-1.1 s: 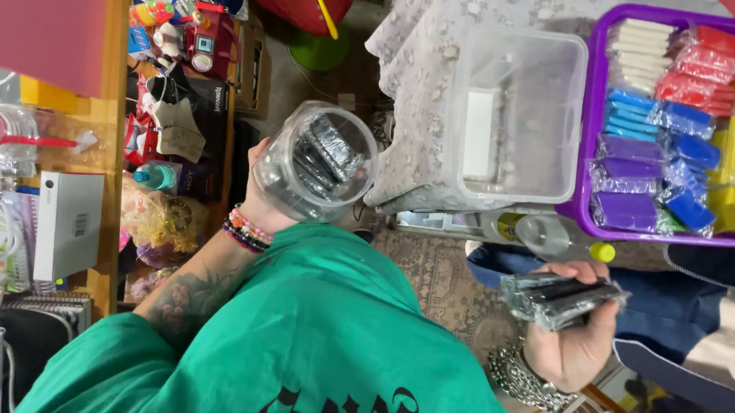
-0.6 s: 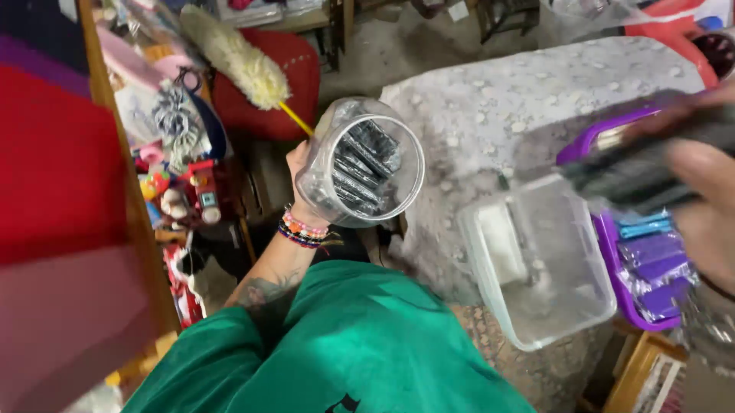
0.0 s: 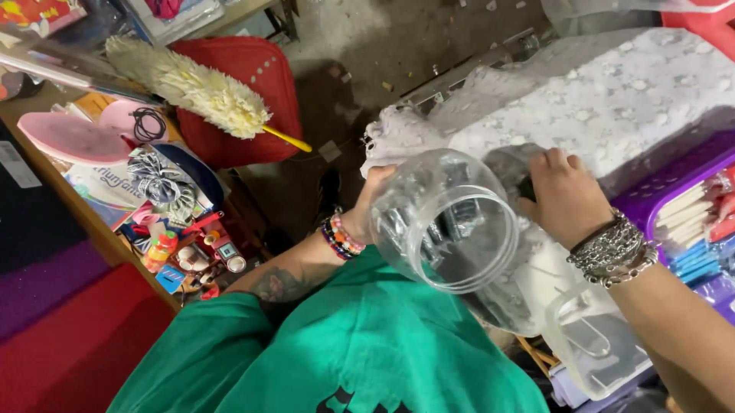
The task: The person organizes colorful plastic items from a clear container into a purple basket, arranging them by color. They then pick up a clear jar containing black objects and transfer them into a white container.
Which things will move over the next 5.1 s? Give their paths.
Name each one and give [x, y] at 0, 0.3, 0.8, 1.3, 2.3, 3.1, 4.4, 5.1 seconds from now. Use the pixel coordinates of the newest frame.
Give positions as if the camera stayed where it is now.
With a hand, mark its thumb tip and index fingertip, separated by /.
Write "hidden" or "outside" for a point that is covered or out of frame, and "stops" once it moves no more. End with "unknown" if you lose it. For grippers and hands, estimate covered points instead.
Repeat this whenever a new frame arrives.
clear round plastic jar: [443, 220] [463, 247] [485, 227] [520, 235] [524, 263] [499, 243] [459, 249] [452, 228]
large bunch of wrapped black packets: [526, 186] [519, 198] [542, 188] stops
small bunch of wrapped black packets: hidden hidden hidden hidden hidden [606, 291] [564, 283] [561, 286]
left hand: [407, 188]/[417, 188] [423, 193]/[445, 219] [435, 189]/[466, 211] [460, 197]/[486, 198] [491, 205]/[515, 227] [466, 187]/[494, 210] [455, 184]/[468, 205] [449, 174]/[492, 221]
right hand: [519, 203]/[539, 175] [504, 215]/[522, 150] [570, 210]/[555, 167] [500, 295]/[531, 217] [505, 320]/[483, 264] [569, 287]/[582, 269] [555, 268]/[553, 257] [599, 296]/[593, 277]

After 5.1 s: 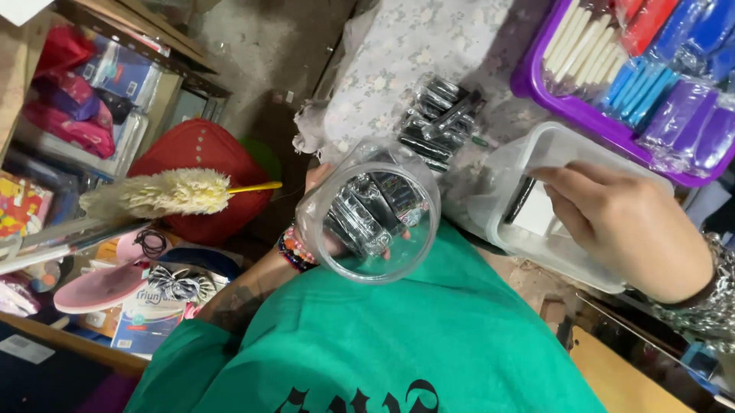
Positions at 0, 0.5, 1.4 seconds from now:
clear round plastic jar: [370, 209] [339, 204] [363, 210]
large bunch of wrapped black packets: [440, 122] [427, 120] [428, 131]
left hand: [334, 164]/[408, 178] [308, 173]/[386, 175] [304, 166]/[383, 167]
right hand: [549, 193]/[535, 176] [436, 167]/[454, 69] [432, 172]/[449, 111]

